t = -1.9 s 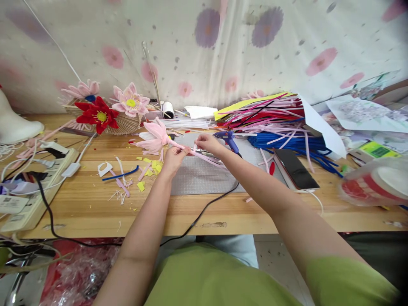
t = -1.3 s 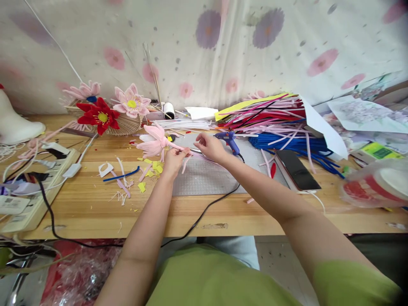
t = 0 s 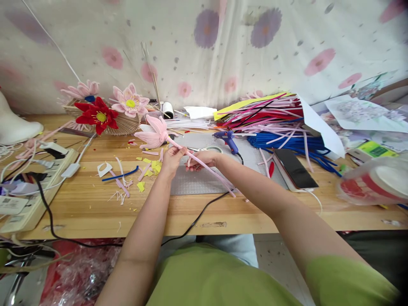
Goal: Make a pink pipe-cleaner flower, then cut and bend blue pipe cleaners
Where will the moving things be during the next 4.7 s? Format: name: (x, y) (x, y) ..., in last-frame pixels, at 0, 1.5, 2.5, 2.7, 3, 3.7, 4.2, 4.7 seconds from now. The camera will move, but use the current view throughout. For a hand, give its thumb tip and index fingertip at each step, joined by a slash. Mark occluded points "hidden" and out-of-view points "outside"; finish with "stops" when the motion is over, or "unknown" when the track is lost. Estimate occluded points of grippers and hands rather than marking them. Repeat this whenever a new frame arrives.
pink pipe-cleaner flower with long stem: (166, 138) (153, 153) (161, 147) (163, 146) (154, 146) (153, 150) (158, 144) (151, 144)
left hand: (188, 147)/(186, 150) (184, 151)/(178, 151) (190, 156)/(186, 155) (191, 157)/(187, 156) (185, 151)/(180, 151) (184, 152)/(179, 152) (186, 153)/(181, 152) (182, 148)/(176, 148)
right hand: (184, 167)/(187, 169) (186, 159)/(186, 159) (189, 167)/(191, 168) (188, 172)/(191, 172) (192, 146)/(191, 147) (188, 150)/(188, 151) (188, 165)/(190, 167) (190, 151)/(188, 149)

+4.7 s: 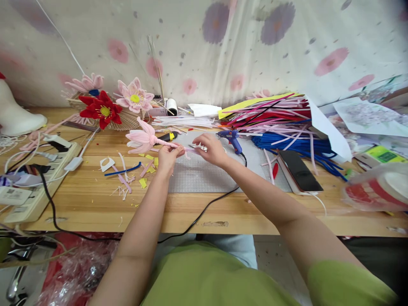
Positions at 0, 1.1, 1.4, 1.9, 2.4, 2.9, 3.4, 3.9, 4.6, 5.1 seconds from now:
pink pipe-cleaner flower with long stem: (155, 140) (160, 136) (164, 135) (155, 141) (156, 139) (163, 131) (157, 135) (157, 136) (155, 139) (159, 133)
right hand: (194, 148)/(192, 146) (194, 158)/(192, 157) (192, 159)/(192, 159) (188, 156)/(187, 154) (189, 144)/(190, 147) (193, 158)/(191, 155) (190, 155)/(187, 148) (188, 149)/(189, 150) (188, 148)/(188, 151) (184, 149)/(188, 154)

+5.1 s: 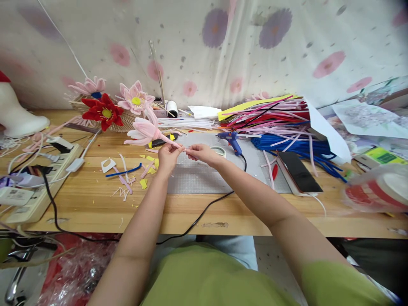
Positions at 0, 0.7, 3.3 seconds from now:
pink pipe-cleaner flower with long stem: (159, 135) (158, 143) (181, 165)
left hand: (186, 147)/(180, 145) (160, 138)/(170, 140) (173, 160)/(170, 160)
right hand: (184, 151)/(188, 156) (190, 149)/(191, 150) (205, 155)/(194, 148)

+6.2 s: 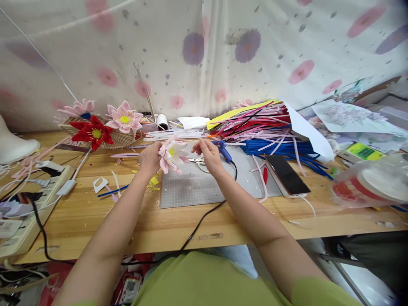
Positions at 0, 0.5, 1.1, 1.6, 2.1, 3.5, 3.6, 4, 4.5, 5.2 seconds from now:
pink pipe-cleaner flower with long stem: (167, 154) (163, 154) (161, 127) (172, 117) (177, 145) (171, 132) (171, 132) (170, 132) (169, 134) (172, 137)
long pink pipe cleaner: hidden hidden hidden hidden hidden hidden hidden hidden (235, 147) (231, 163)
left hand: (164, 152)/(162, 150) (161, 152)/(158, 150) (162, 138)/(157, 135) (177, 120)/(178, 126) (188, 159)/(189, 158) (178, 156)/(176, 147) (178, 156)/(176, 147) (177, 155)/(175, 147) (180, 155)/(176, 146) (179, 158)/(177, 148)
right hand: (199, 139)/(194, 148) (181, 162)/(173, 150) (187, 158)/(185, 157) (178, 155)/(172, 157) (183, 166)/(187, 168) (242, 137)/(238, 139) (237, 141)/(236, 144) (243, 139)/(240, 138) (227, 138)/(226, 138) (207, 157)/(200, 153)

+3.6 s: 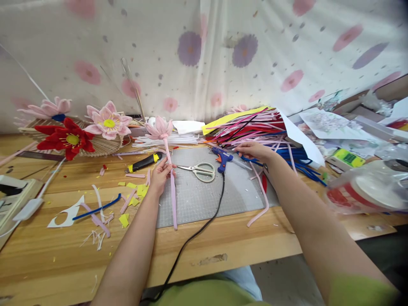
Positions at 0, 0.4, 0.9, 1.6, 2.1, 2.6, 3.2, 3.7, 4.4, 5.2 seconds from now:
pink pipe-cleaner flower with long stem: (165, 138) (165, 138) (163, 140) (167, 144) (169, 143) (162, 141) (163, 142) (161, 142) (162, 143) (170, 147)
long pink pipe cleaner: hidden hidden (234, 154) (232, 173) (216, 172) (286, 129) (243, 130) stops
bent pink pipe cleaner: hidden hidden hidden hidden hidden hidden hidden (214, 149) (218, 159) (198, 172)
left hand: (173, 165)/(171, 154) (172, 164)/(170, 154) (176, 164)/(171, 153) (174, 168)/(172, 155) (182, 167)/(176, 155) (174, 165)/(169, 154) (173, 165)/(168, 153) (174, 166)/(168, 154) (174, 167)/(168, 154) (179, 175)/(175, 159)
right hand: (237, 148)/(235, 151) (240, 146)/(237, 144) (226, 144)/(224, 144) (205, 166)/(198, 162) (219, 173)/(218, 171) (245, 129)/(245, 124) (222, 154)/(221, 157) (226, 156)/(226, 154) (227, 161)/(222, 155) (196, 175)/(201, 174)

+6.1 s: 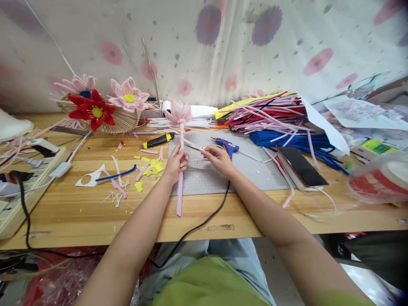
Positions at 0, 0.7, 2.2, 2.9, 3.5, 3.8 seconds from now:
blue hot glue gun: (228, 146) (228, 146) (226, 144) (227, 138) (221, 142) (216, 147)
bent pink pipe cleaner: (201, 150) (206, 170) (204, 163) (199, 185) (208, 183) (209, 186)
left hand: (186, 150)/(185, 142) (186, 148)/(184, 150) (183, 148)/(184, 144) (188, 147)/(184, 150) (193, 155)/(184, 152) (195, 155)/(188, 151)
right hand: (202, 152)/(204, 155) (202, 156)/(201, 156) (222, 143)/(229, 143) (221, 146)/(225, 144) (215, 147)/(217, 155) (211, 152)/(217, 158)

